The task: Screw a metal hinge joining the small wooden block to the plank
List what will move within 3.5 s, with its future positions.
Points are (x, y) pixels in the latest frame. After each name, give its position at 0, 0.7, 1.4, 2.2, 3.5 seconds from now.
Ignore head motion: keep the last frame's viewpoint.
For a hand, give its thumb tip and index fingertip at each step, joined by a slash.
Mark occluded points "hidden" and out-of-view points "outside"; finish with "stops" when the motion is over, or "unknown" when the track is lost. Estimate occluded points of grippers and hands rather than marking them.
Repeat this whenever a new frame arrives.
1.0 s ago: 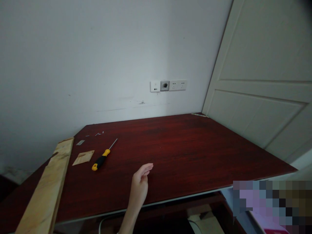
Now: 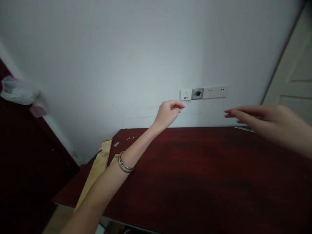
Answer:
left hand: (177, 111)/(185, 108) (164, 137)/(163, 134) (167, 142)/(167, 139) (91, 151)/(92, 155) unknown
right hand: (238, 119)/(230, 120) (173, 137)/(174, 133) (174, 139)/(174, 137) (117, 133)/(117, 134) unknown

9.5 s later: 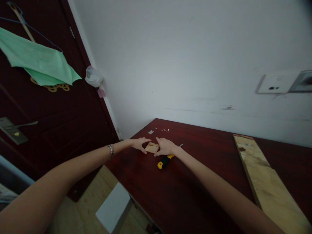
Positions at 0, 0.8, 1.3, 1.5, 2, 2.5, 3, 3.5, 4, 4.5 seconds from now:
small wooden block: (152, 148) (153, 148) (171, 136) (194, 140) (222, 163) (225, 173) (227, 174) stops
left hand: (146, 155)/(151, 141) (146, 153)/(151, 143) (164, 141)/(168, 132) (187, 146)/(189, 137) (216, 169)/(217, 159) (221, 180)/(222, 167) (226, 182)/(224, 167) (229, 185)/(227, 166) (225, 177)/(226, 156) (158, 121)/(158, 122)
right hand: (155, 157)/(156, 138) (155, 155)/(156, 139) (178, 143)/(176, 125) (205, 149)/(201, 129) (240, 177)/(232, 150) (257, 169)/(252, 146) (262, 168)/(259, 148) (264, 165)/(263, 148) (264, 163)/(261, 146) (232, 145)/(226, 133)

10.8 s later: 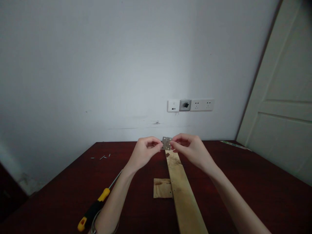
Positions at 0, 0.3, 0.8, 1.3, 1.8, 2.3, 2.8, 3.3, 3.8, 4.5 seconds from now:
small metal hinge: (166, 143) (161, 137) (165, 137) (165, 135) (167, 142) (168, 150) (166, 146) stops
left hand: (163, 145)/(163, 148) (159, 140)/(159, 142) (162, 144)/(164, 144) (164, 145)/(166, 144) (160, 140)/(161, 139) (165, 149)/(165, 150) (165, 146)/(164, 147) (168, 144)/(166, 144) (168, 144)/(166, 143) (165, 144)/(163, 137)
right hand: (170, 143)/(170, 145) (172, 138)/(172, 141) (167, 138)/(163, 136) (166, 140)/(163, 136) (167, 141)/(163, 140) (168, 148)/(161, 147) (169, 147)/(169, 149) (168, 145)/(170, 146) (166, 150)/(167, 143) (165, 153)/(162, 139)

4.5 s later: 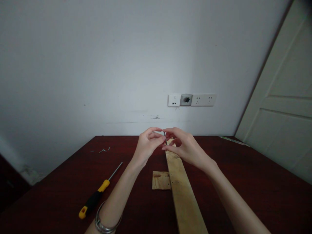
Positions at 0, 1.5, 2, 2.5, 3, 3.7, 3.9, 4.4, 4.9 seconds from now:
small metal hinge: (165, 138) (165, 140) (167, 148) (169, 179) stops
left hand: (166, 138)/(163, 131) (164, 149)/(166, 133) (165, 156)/(169, 145) (169, 187)/(169, 176) (170, 186)/(170, 176) (170, 188)/(171, 176) stops
right hand: (164, 147)/(162, 133) (170, 148)/(166, 135) (172, 156)/(168, 144) (174, 186)/(170, 174) stops

